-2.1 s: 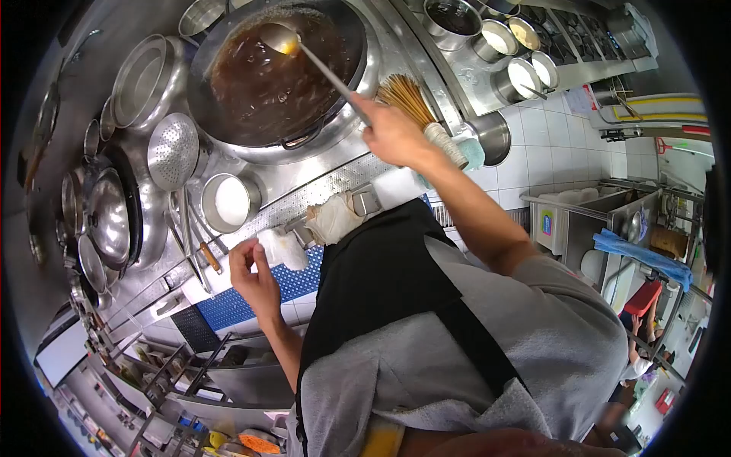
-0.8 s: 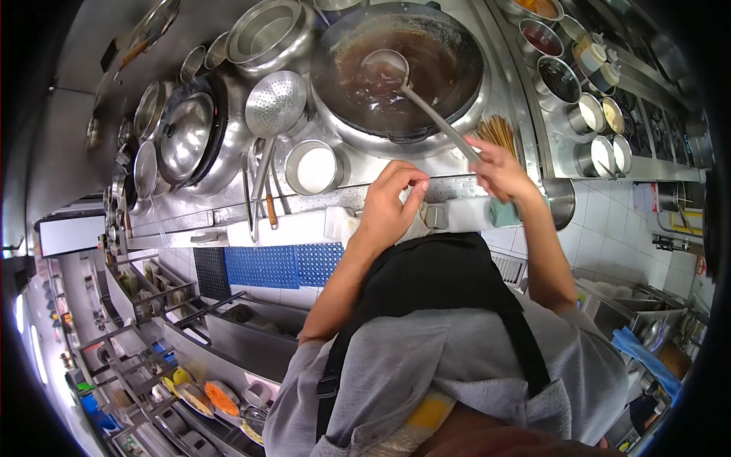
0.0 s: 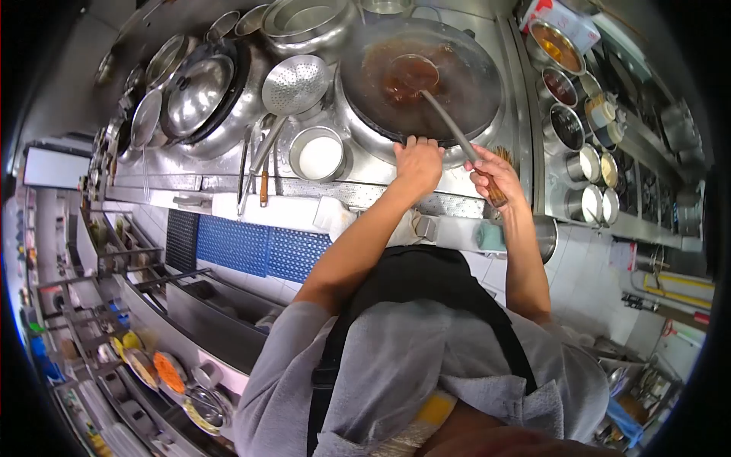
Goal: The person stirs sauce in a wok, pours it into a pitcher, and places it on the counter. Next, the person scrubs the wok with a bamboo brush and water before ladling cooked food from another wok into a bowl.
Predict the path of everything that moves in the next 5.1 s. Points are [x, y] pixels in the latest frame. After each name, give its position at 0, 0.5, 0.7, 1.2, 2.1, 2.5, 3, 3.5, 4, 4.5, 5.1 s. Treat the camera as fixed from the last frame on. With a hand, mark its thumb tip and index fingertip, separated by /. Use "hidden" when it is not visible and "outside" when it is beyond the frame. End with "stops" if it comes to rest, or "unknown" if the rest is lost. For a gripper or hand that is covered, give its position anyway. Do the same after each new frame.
long steel ladle with wooden grip: [445, 118] [574, 7] outside [470, 84] [455, 129] [444, 118] [444, 116] [444, 117] [443, 120] [449, 123] [460, 130]
small steel pot of white slurry: [319, 154] [319, 154] [319, 154] [319, 154] [319, 154] [319, 154] [319, 154] [312, 141] [317, 107] [328, 88] [344, 61]
left hand: [440, 152]/[431, 152] [439, 151]/[430, 154] [440, 151]/[435, 147] [342, 228]/[343, 225] [364, 200]/[365, 196] [355, 198]/[357, 195] [306, 177]/[301, 182] [290, 159]/[288, 167] [283, 115]/[276, 125] [296, 91]/[287, 105] [307, 58]/[296, 68]
right hand: [478, 162]/[470, 144] [594, 63]/[588, 28] unknown

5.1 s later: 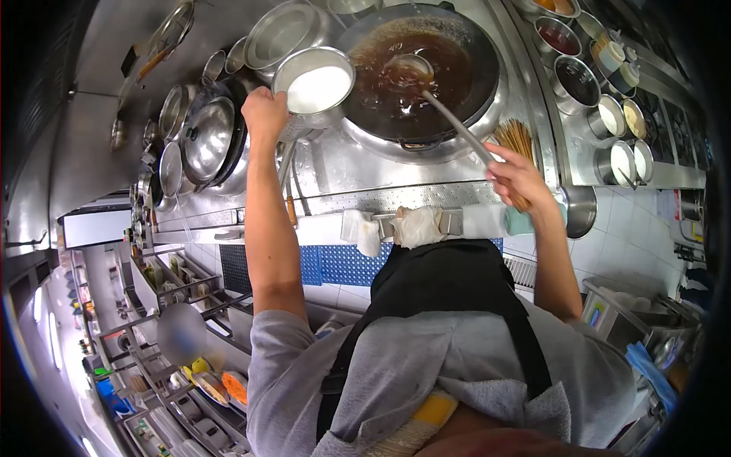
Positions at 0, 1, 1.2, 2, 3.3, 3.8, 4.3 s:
long steel ladle with wooden grip: [452, 120] [469, 106] [452, 99] [471, 97] [454, 118] [452, 117] [455, 104]
small steel pot of white slurry: [314, 86] [354, 32] [358, 26] [349, 19] [316, 175] stops
left hand: [279, 95]/[273, 108] [325, 26]/[319, 27] [328, 19]/[323, 19] [318, 9]/[312, 11] [302, 191]/[300, 197] [442, 146]/[432, 152] [442, 145]/[432, 151]
right hand: [489, 167]/[484, 145] [497, 168]/[494, 139] [473, 155]/[471, 129] [490, 154]/[495, 120] [485, 162]/[484, 140] [486, 165]/[483, 141] [472, 158]/[476, 130]

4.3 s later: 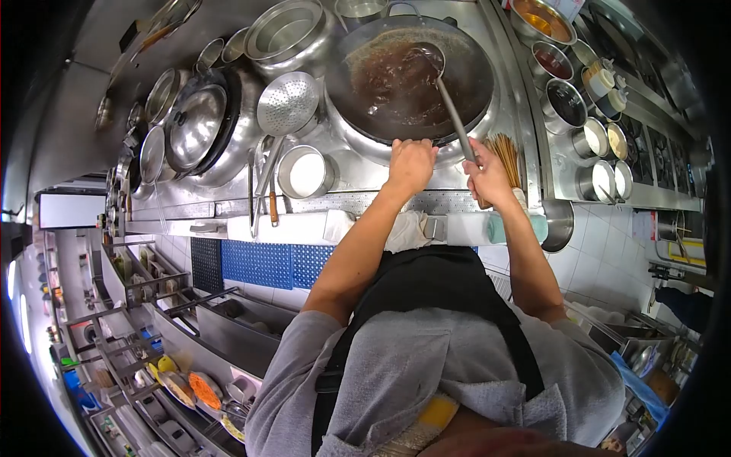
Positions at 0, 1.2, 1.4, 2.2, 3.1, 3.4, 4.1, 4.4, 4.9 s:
long steel ladle with wooden grip: [452, 112] [496, 43] [459, 80] [441, 122] [451, 101] [452, 128] [459, 105] [454, 132] [449, 128]
left hand: [436, 150]/[426, 155] [440, 160]/[430, 164] [439, 158]/[429, 163] [437, 148]/[427, 154] [438, 149]/[427, 155] [437, 150]/[427, 156] [385, 191]/[383, 180] [355, 219]/[353, 211] [381, 210]/[379, 202]
right hand: [465, 164]/[470, 139] [505, 116]/[512, 76] [482, 142]/[483, 111] [466, 163]/[462, 144] [467, 156]/[470, 128] [487, 177]/[482, 154] [473, 156]/[476, 127] [491, 174]/[482, 156] [484, 180]/[479, 153]

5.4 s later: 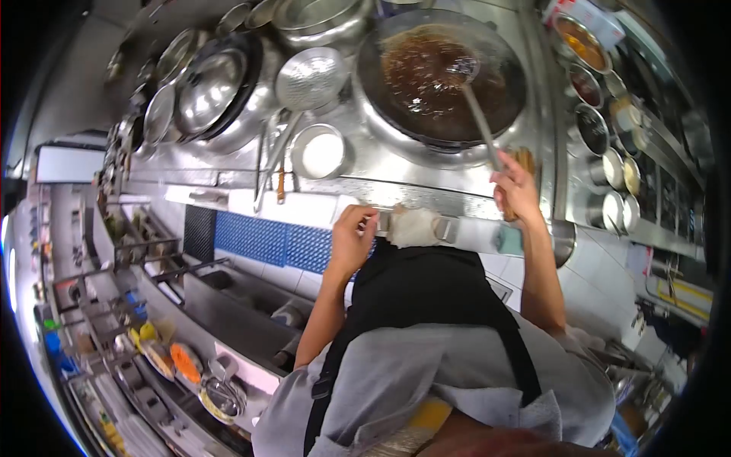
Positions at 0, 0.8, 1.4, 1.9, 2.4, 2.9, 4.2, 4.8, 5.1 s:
long steel ladle with wooden grip: [480, 118] [635, 39] [474, 99] [471, 103] [471, 103] [471, 103] [475, 107] [480, 88] [476, 96]
domed steel wok lid with black knob: [209, 89] [209, 89] [209, 89] [209, 89] [193, 85] [203, 85] [210, 90] stops
left hand: [375, 218]/[374, 213] [343, 311]/[343, 316] [227, 255]/[231, 256] [168, 104]/[167, 103] [170, 71]/[168, 72] [185, 75]/[182, 70] [264, 197]/[269, 194] [315, 250]/[317, 251] [310, 258]/[309, 257]
right hand: [494, 178]/[498, 154] [628, 72]/[636, 28] [495, 172]/[490, 139] [321, 212]/[314, 193] [245, 195]/[240, 183] [217, 183]/[216, 174] [493, 182]/[511, 161] [489, 154]/[491, 133] [489, 143]/[480, 139]

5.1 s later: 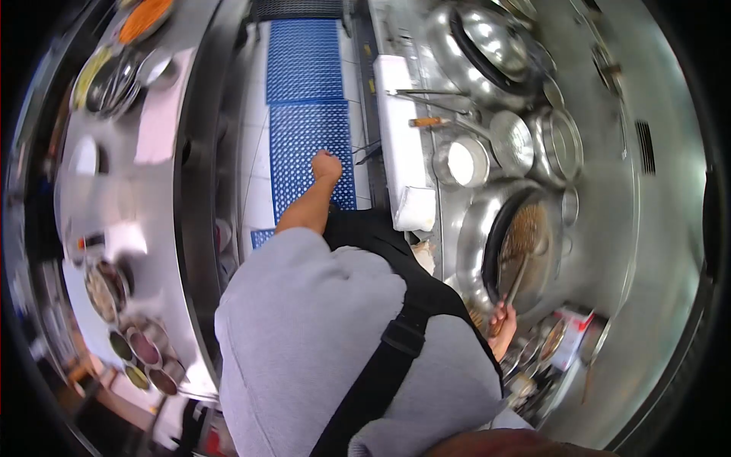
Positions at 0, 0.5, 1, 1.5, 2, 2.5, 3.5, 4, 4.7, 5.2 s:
long steel ladle with wooden grip: [517, 280] [517, 273] [512, 285] [517, 284] [513, 279] [513, 279] [509, 277] [504, 278] [510, 298] [511, 299]
small steel pot of white slurry: [464, 161] [464, 161] [464, 161] [458, 160] [491, 171] [515, 190] [564, 224] [572, 237] [580, 243] [582, 244]
left hand: [331, 156]/[328, 152] [517, 238]/[522, 236] [517, 307]/[521, 306] [446, 155]/[437, 153] [484, 148]/[478, 144] [515, 167]/[510, 165] [578, 209]/[574, 204] [587, 228]/[587, 220] [596, 235]/[599, 229] [598, 236]/[599, 231]
right hand: [508, 306]/[505, 297] [509, 295]/[513, 289] [498, 312]/[510, 308] [498, 312]/[507, 308] [494, 304]/[503, 301] [496, 306]/[506, 303] [500, 311]/[508, 305] [498, 317]/[503, 309] [498, 334]/[507, 327] [501, 333]/[511, 328]

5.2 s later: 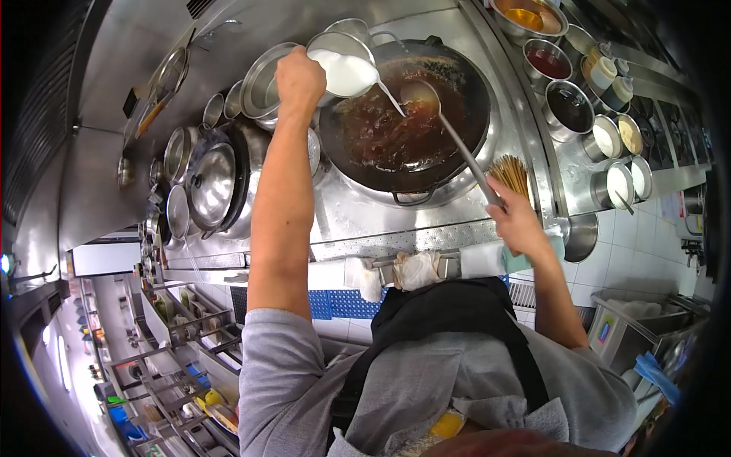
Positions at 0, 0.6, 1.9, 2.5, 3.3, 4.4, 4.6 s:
long steel ladle with wooden grip: [459, 143] [445, 132] [455, 154] [466, 127] [471, 101] [434, 168] [449, 145]
small steel pot of white slurry: [342, 66] [321, 76] [323, 222] stops
left hand: [308, 63]/[304, 57] [280, 84]/[276, 85] [308, 244]/[308, 243] [432, 193]/[424, 200] [435, 208]/[427, 212] [431, 202]/[425, 199] [411, 226]/[410, 216]
right hand: [488, 200]/[486, 172] [467, 196]/[469, 164] [486, 206]/[483, 179] [500, 195]/[499, 162] [520, 172]/[515, 116] [473, 212]/[468, 187] [475, 203]/[474, 171]

